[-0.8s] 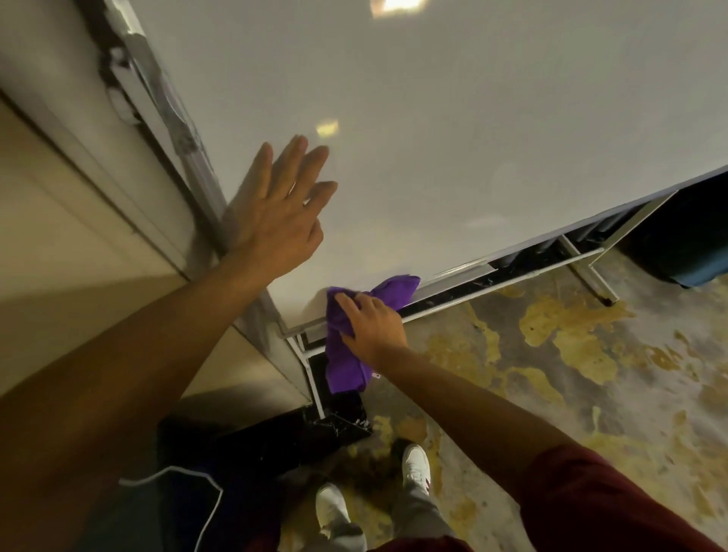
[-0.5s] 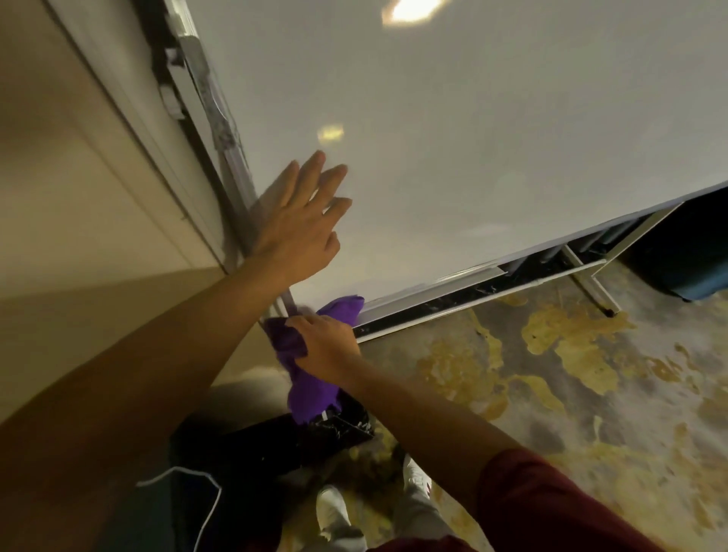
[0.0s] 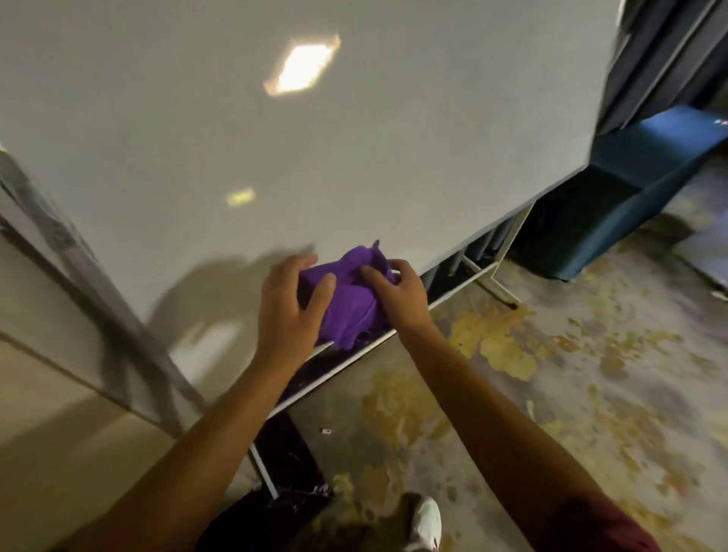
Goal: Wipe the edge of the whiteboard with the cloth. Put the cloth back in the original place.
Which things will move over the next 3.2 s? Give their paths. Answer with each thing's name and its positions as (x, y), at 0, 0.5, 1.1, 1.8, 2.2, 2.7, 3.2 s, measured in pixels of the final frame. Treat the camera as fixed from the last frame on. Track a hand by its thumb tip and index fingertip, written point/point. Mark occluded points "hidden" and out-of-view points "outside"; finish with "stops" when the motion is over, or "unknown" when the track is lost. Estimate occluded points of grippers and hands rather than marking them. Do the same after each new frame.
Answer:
purple cloth: (348, 296) (550, 233) (663, 225) (720, 172) outside (694, 126) (642, 161)
left hand: (327, 277)/(319, 262) (568, 223)/(541, 219) (678, 204)/(669, 205) (718, 145)/(698, 149) outside (696, 116)/(691, 113) (637, 150)/(627, 151)
right hand: (362, 267)/(376, 264) (591, 224)/(556, 242) (682, 218)/(687, 211) outside outside (716, 131)/(714, 126) (654, 151)/(660, 155)

